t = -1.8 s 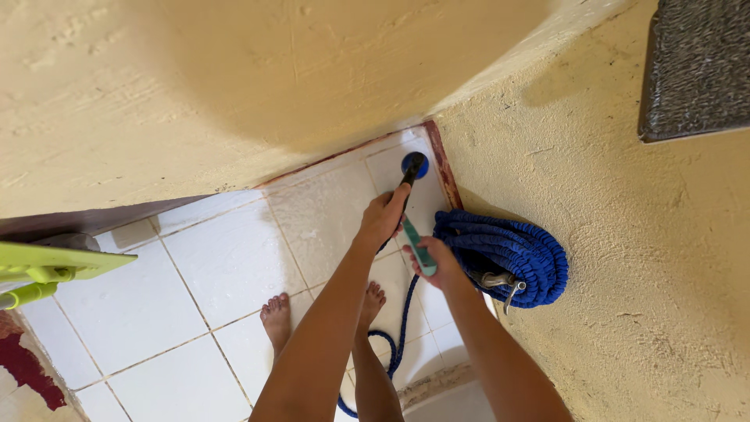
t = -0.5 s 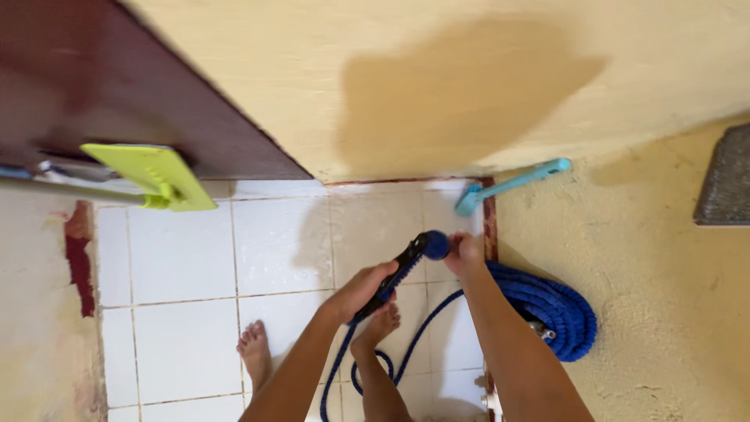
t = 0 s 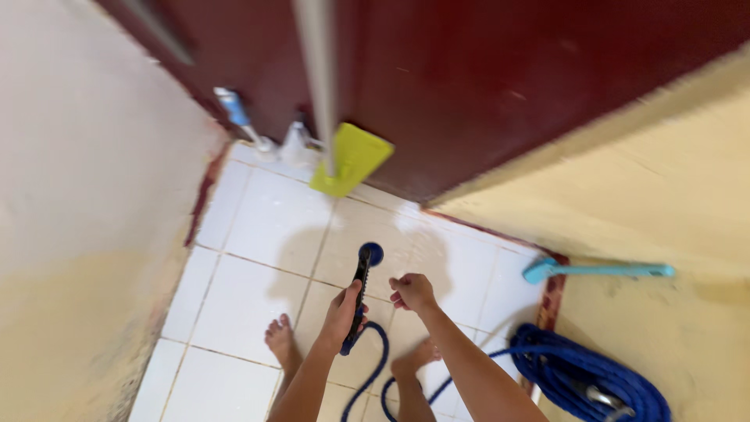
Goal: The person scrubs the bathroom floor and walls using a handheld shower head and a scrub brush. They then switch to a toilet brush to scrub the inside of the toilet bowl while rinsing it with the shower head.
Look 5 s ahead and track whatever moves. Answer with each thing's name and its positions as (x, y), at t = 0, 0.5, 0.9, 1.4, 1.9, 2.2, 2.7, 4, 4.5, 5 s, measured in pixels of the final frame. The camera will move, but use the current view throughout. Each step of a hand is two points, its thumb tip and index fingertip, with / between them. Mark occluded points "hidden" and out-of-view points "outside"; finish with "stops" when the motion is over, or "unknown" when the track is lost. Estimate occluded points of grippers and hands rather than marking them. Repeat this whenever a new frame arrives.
blue and black hose spray head: (363, 272) (246, 262) (230, 251) (223, 253) (226, 280) (226, 289) (246, 300) (333, 420) outside outside
white toilet brush with blue grip: (246, 127) (246, 127) (242, 159) (237, 165) (217, 178) (215, 203) (285, 206) outside outside outside
left hand: (356, 282)/(364, 296) (246, 275)/(267, 277) (226, 272)/(245, 270) (218, 276)/(236, 274) (223, 294)/(241, 295) (223, 307)/(243, 307) (241, 320)/(259, 319) outside outside outside
right hand: (394, 281)/(395, 289) (315, 202)/(319, 202) (276, 151)/(302, 148) (279, 142)/(302, 143) (284, 142)/(304, 145) (288, 160)/(298, 155) (338, 178)/(342, 162) outside outside outside

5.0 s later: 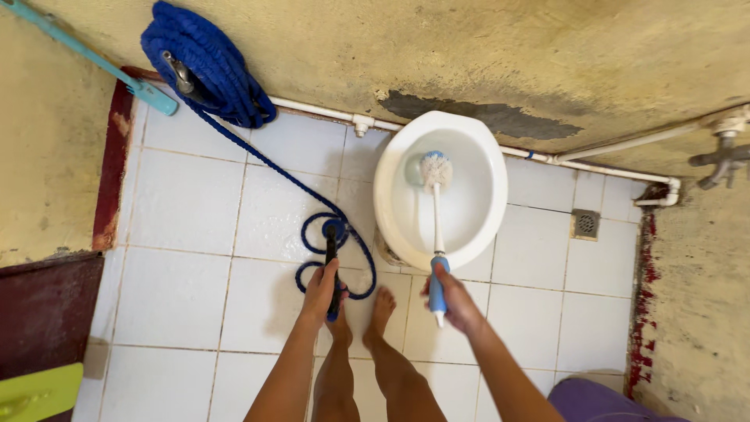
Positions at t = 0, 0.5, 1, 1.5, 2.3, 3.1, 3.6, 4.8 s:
blue and black hose spray head: (332, 251) (347, 226) (345, 217) (344, 211) (344, 209) (351, 198) (355, 218) (341, 213)
white toilet brush with blue grip: (438, 231) (442, 198) (455, 247) (460, 273) (456, 236) (438, 201) (430, 212) (439, 202)
left hand: (335, 261)/(338, 273) (347, 228)/(354, 247) (360, 236)/(353, 234) (359, 233)/(353, 236) (359, 228)/(359, 239) (367, 218)/(361, 220) (365, 231)/(363, 238) (354, 231)/(351, 235)
right hand: (441, 263)/(431, 278) (446, 209)/(452, 222) (462, 264)/(469, 278) (473, 279)/(482, 288) (455, 254)/(457, 273) (438, 208)/(441, 225) (435, 228)/(427, 250) (459, 233)/(468, 235)

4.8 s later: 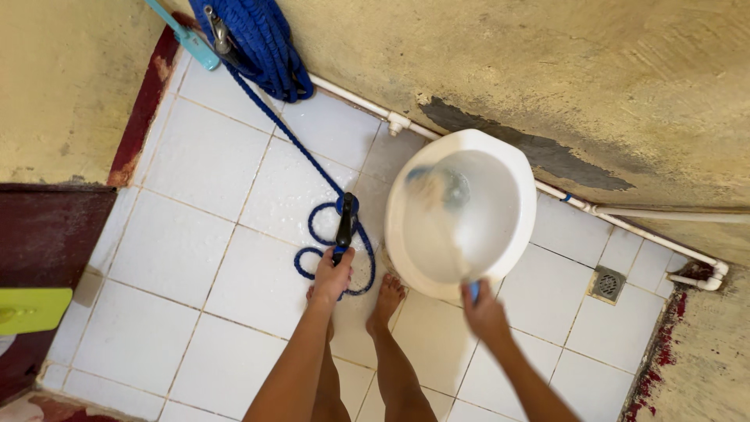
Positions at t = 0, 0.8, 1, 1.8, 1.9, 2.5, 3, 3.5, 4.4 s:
blue and black hose spray head: (345, 226) (321, 212) (329, 208) (351, 205) (353, 207) (341, 233) (341, 271) (363, 289) (347, 311)
white toilet brush with blue grip: (452, 240) (442, 228) (459, 209) (490, 224) (513, 260) (451, 331) (465, 325) (451, 360) (482, 344)
left hand: (354, 250)/(350, 251) (338, 239)/(335, 238) (343, 234)/(341, 235) (360, 233)/(355, 233) (361, 234)/(355, 232) (344, 260)/(341, 257) (344, 291)/(337, 299) (364, 297)/(351, 319) (348, 316)/(347, 342)
right hand: (464, 282)/(475, 285) (457, 266)/(471, 267) (460, 257)/(470, 260) (486, 266)/(489, 272) (495, 290)/(493, 301) (447, 365)/(452, 375) (450, 367)/(451, 376) (448, 383)/(433, 392) (482, 370)/(474, 380)

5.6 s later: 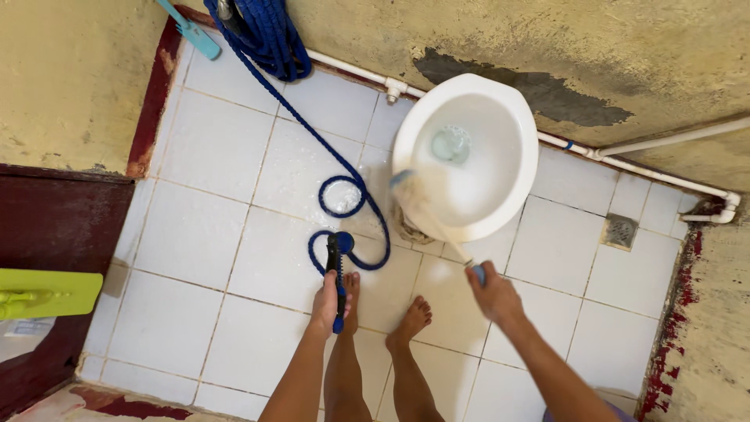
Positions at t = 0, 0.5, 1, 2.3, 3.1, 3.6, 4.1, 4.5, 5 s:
blue and black hose spray head: (335, 265) (328, 245) (341, 224) (368, 240) (368, 235) (343, 239) (351, 206) (360, 195) (364, 195)
white toilet brush with blue grip: (446, 237) (422, 193) (447, 148) (485, 280) (469, 291) (411, 201) (462, 218) (457, 171) (439, 199)
left hand: (332, 270)/(346, 289) (321, 248)/(339, 276) (347, 237)/(351, 261) (366, 237)/(359, 268) (367, 232)/(358, 263) (342, 234)/(339, 269) (347, 205)/(351, 238) (360, 202)/(367, 230) (365, 200)/(368, 230)
right hand: (467, 267)/(480, 271) (442, 226)/(452, 239) (454, 181)/(452, 202) (472, 319)/(477, 335) (460, 324)/(450, 344) (423, 235)/(435, 246) (478, 234)/(487, 251) (462, 190)/(468, 207) (454, 207)/(444, 229)

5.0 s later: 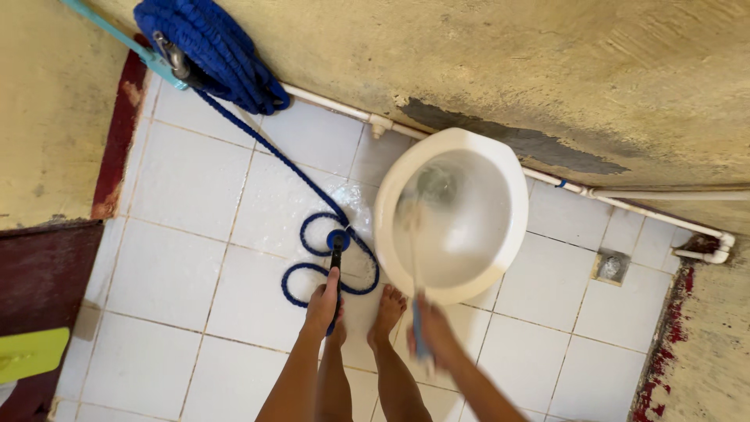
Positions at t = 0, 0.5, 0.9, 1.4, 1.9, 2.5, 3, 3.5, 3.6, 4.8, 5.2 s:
blue and black hose spray head: (335, 260) (338, 259) (344, 251) (336, 265) (353, 309) (309, 242) (345, 231) (315, 241) (312, 235) (349, 198) (348, 212)
white toilet brush with blue grip: (416, 270) (434, 243) (427, 252) (424, 262) (459, 294) (499, 283) (443, 288) (444, 300) (471, 259) (470, 228) (511, 215)
left hand: (335, 268)/(339, 298) (337, 266)/(341, 294) (343, 261)/(349, 284) (335, 272)/(336, 299) (357, 312)/(333, 294) (320, 276)/(312, 274) (343, 261)/(342, 266) (321, 251)/(325, 270) (328, 249)/(317, 263) (347, 232)/(346, 227) (349, 243)/(346, 243)
right hand: (430, 281)/(419, 302) (439, 259)/(430, 278) (426, 271)/(426, 292) (434, 278)/(423, 302) (469, 315)/(482, 333) (501, 312)/(508, 338) (458, 313)/(463, 334) (458, 325)/(473, 335) (481, 282)/(499, 297) (482, 262)/(498, 266) (532, 238)/(552, 235)

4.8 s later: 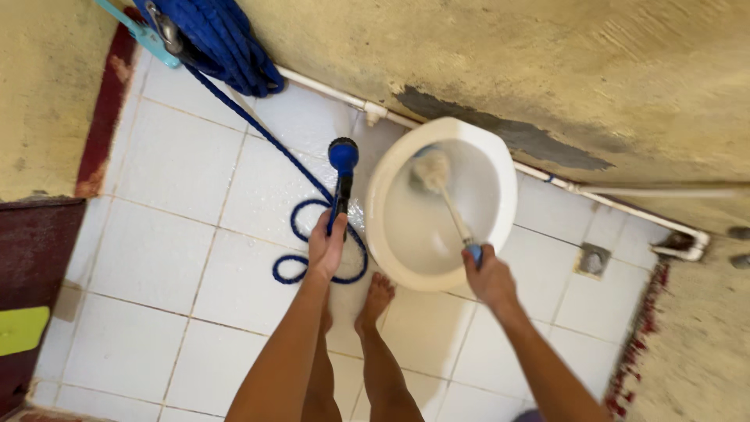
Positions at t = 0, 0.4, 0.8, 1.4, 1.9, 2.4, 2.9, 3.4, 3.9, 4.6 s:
blue and black hose spray head: (342, 184) (341, 197) (345, 204) (352, 208) (346, 192) (333, 196) (343, 189) (350, 196) (356, 192) (349, 185)
white toilet brush with blue grip: (457, 217) (495, 206) (513, 186) (496, 202) (464, 231) (441, 239) (411, 240) (495, 218) (477, 179) (449, 187)
left hand: (339, 216)/(338, 212) (341, 227)/(337, 228) (343, 231)/(337, 232) (348, 230)/(340, 230) (344, 218)/(337, 222) (333, 219)/(323, 225) (340, 214)/(333, 219) (348, 218)/(340, 223) (352, 215)/(345, 220) (346, 207)/(337, 209)
right hand: (467, 250)/(481, 253) (514, 228)/(532, 226) (530, 217)/(550, 219) (509, 231)/(529, 235) (473, 245)/(486, 250) (445, 275)/(457, 274) (420, 254)/(413, 268) (503, 228)/(519, 241) (502, 199)/(522, 197) (453, 197)/(462, 209)

